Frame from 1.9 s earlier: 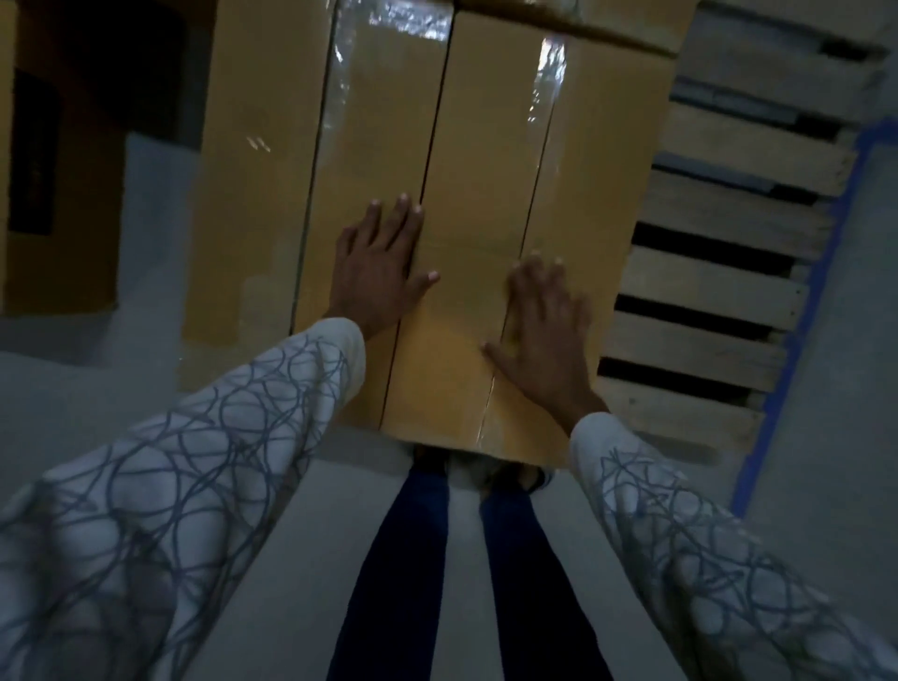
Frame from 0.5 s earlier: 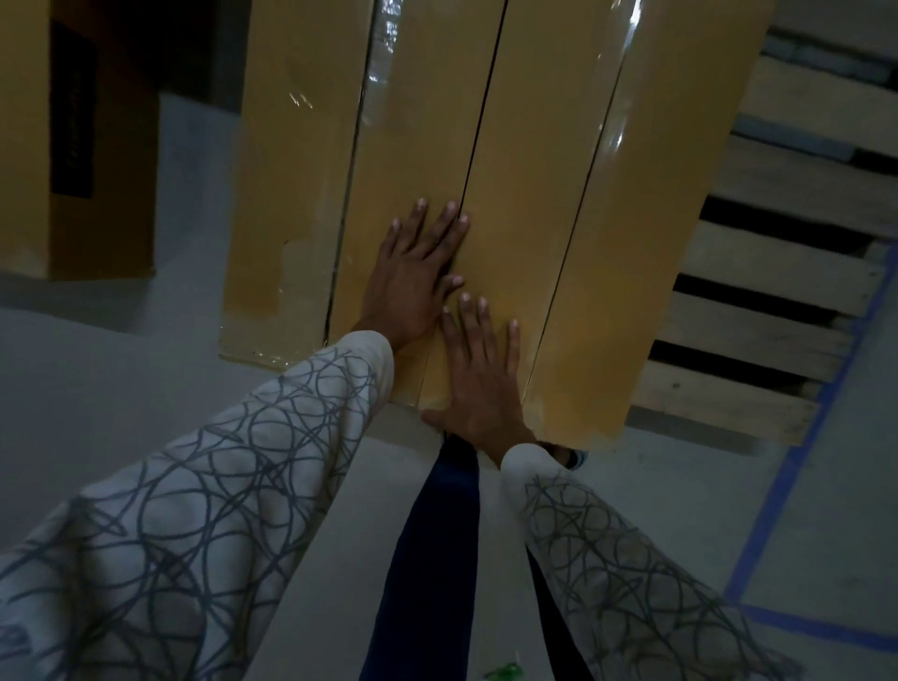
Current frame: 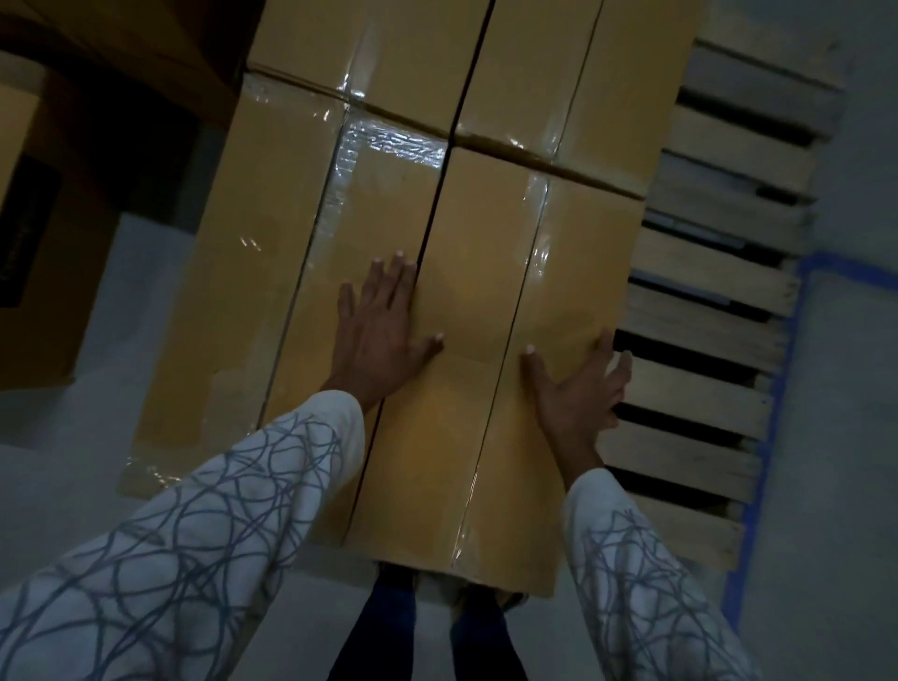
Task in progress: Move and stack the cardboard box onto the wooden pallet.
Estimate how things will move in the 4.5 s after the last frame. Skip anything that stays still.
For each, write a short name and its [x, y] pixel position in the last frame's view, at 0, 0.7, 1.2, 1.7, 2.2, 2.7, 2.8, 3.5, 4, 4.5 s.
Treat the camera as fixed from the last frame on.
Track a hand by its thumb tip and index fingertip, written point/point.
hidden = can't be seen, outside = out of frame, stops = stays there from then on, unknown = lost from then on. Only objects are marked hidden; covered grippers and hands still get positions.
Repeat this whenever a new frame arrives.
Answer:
left hand: [439, 332]/[406, 262] [446, 238]/[440, 191] [451, 206]/[450, 116] [447, 203]/[451, 126] [451, 204]/[454, 122] [482, 274]/[478, 199] [492, 322]/[484, 248] unknown
right hand: [525, 349]/[603, 332] [459, 238]/[516, 169] [504, 187]/[613, 159] [539, 190]/[634, 177] [542, 191]/[634, 181] [517, 286]/[587, 225] [515, 333]/[574, 263] unknown

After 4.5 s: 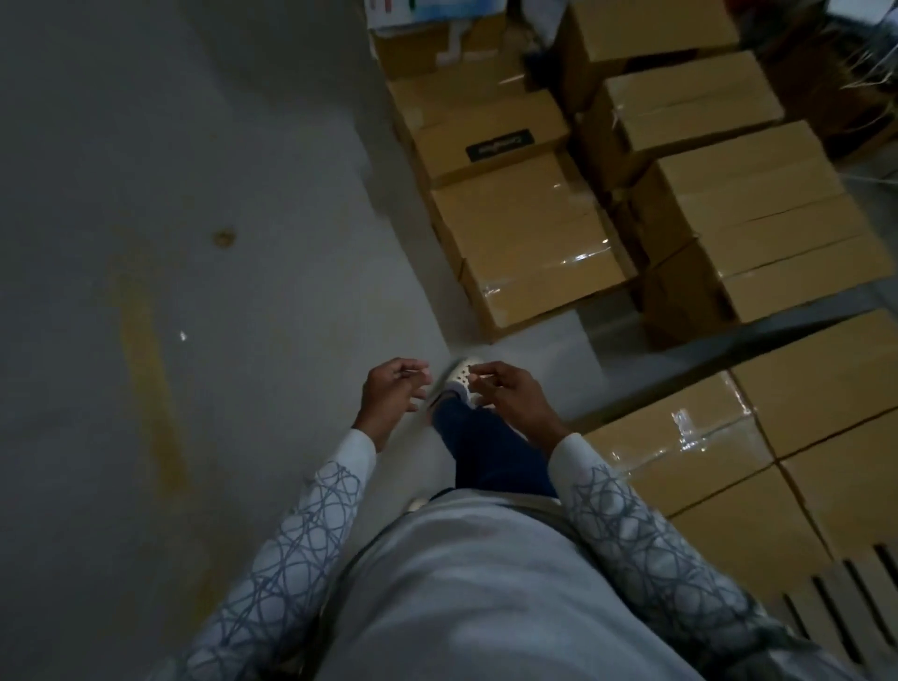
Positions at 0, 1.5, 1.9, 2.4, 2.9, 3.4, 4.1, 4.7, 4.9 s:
taped brown Crompton cardboard box: [547, 271] [528, 300] [540, 286] [529, 297] [552, 283] [502, 287] [461, 439] outside outside
left hand: [425, 378]/[428, 370] [474, 271]/[466, 277] [477, 271]/[473, 277] [475, 267]/[467, 259] [491, 262]/[490, 254] [593, 155]/[588, 165] [610, 398]/[592, 392] outside outside
right hand: [473, 380]/[470, 377] [497, 305]/[514, 329] [489, 314]/[506, 330] [493, 322]/[508, 340] [521, 303]/[530, 323] [603, 251]/[577, 301] [506, 555]/[454, 584] outside outside

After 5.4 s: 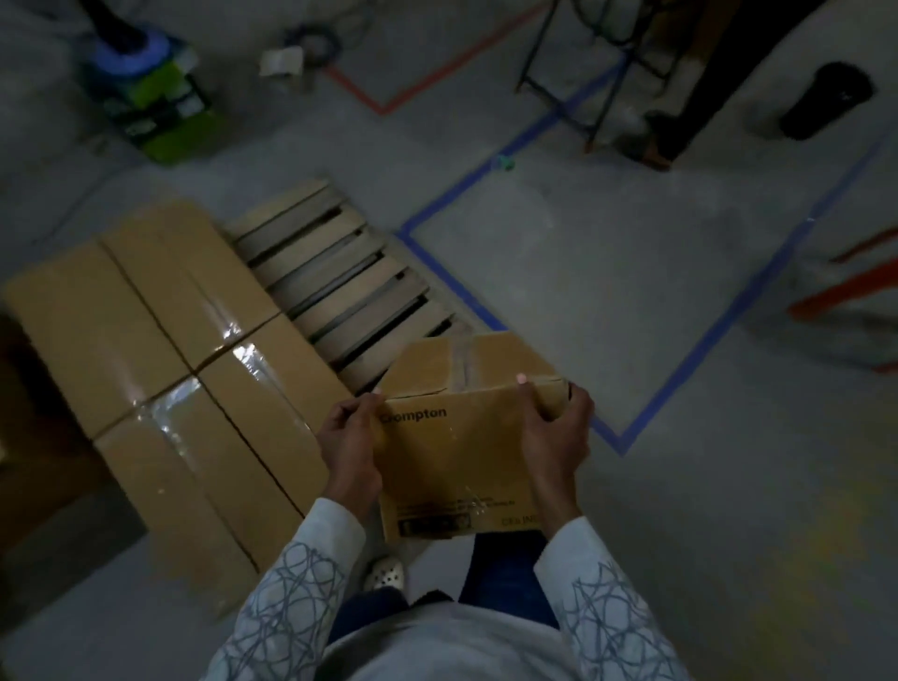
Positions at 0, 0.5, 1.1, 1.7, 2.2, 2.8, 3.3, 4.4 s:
taped brown Crompton cardboard box: [467, 433] [467, 357] [472, 381] [387, 259] [331, 217] [302, 250] [300, 254] [289, 246]
left hand: [382, 392]/[375, 403] [419, 372]/[419, 380] [428, 359]/[423, 366] [349, 271]/[322, 267] [299, 230]/[264, 226] [283, 265]/[261, 268] [339, 291]/[348, 315] [308, 275]/[313, 300]
right hand: [524, 376]/[558, 378] [509, 317]/[527, 320] [466, 322]/[473, 332] [400, 202]/[411, 198] [342, 177]/[359, 166] [334, 237]/[333, 221] [321, 247]/[306, 234] [225, 200]/[214, 185]

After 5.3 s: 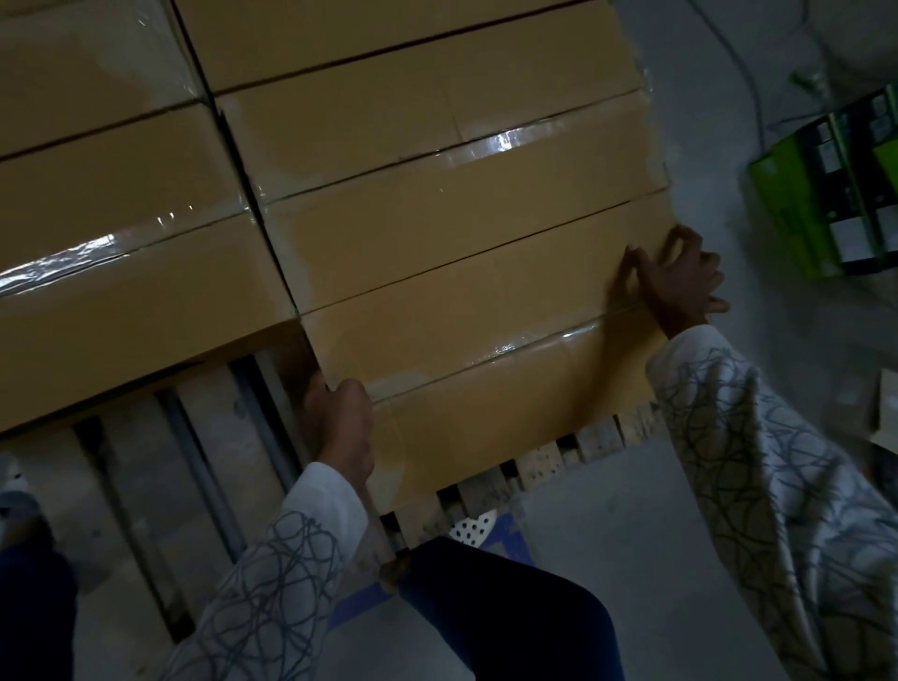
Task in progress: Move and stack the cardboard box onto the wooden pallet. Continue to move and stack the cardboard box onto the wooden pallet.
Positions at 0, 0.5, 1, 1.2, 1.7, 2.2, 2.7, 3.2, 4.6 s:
taped brown Crompton cardboard box: [491, 351] [490, 353] [492, 352] [495, 349] [512, 337] stops
left hand: [357, 396]/[348, 372] [374, 393]/[316, 365] [373, 399]/[318, 369] [371, 400]/[320, 372] [121, 583]/[155, 519] unknown
right hand: [630, 248]/[675, 235] [629, 248]/[672, 234] [634, 245]/[675, 233] [630, 251]/[672, 238] [330, 463]/[395, 400] unknown

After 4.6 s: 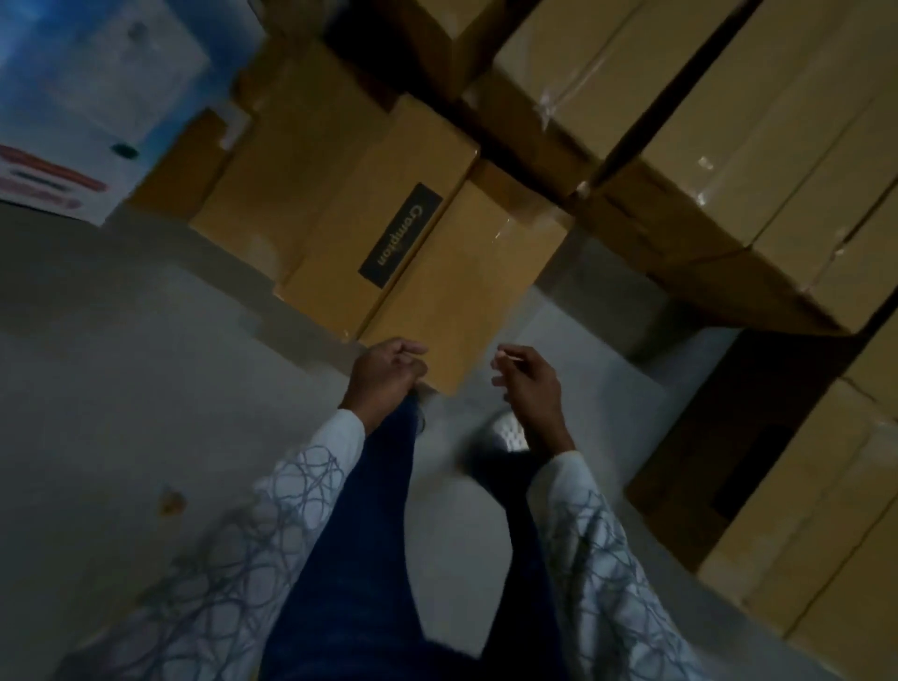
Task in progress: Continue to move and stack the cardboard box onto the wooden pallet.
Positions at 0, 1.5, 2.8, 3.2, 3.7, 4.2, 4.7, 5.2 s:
taped brown cardboard box: [463, 281] [520, 382] outside outside outside outside outside outside
left hand: [423, 369]/[430, 358] [545, 321]/[497, 276] outside outside outside outside outside outside
right hand: [500, 358]/[497, 353] [593, 493]/[600, 485] outside outside outside outside outside outside

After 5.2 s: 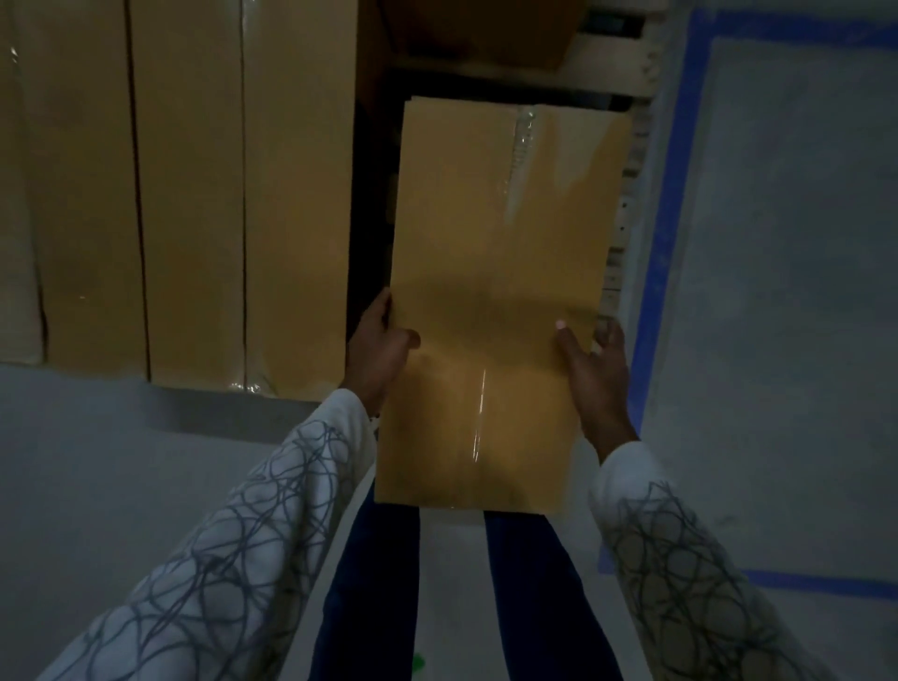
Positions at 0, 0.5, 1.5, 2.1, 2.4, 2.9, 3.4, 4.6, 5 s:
taped brown cardboard box: [494, 302] [465, 296] [460, 279] [463, 234] [461, 217] [455, 199] [449, 194] [449, 202] [452, 206]
left hand: [410, 345]/[399, 292] [380, 315]/[364, 274] [353, 478]/[356, 468] [349, 425]/[356, 426] [353, 420]/[350, 413] [324, 395]/[320, 409] [317, 392]/[318, 401] [316, 389]/[328, 402] [306, 393]/[338, 408]
right hand: [554, 319]/[593, 314] [516, 303]/[557, 290] [499, 462]/[509, 452] [515, 438]/[532, 398] [521, 435]/[533, 383] [513, 418]/[533, 371] [510, 415]/[533, 372] [501, 403]/[525, 368] [513, 384]/[506, 382]

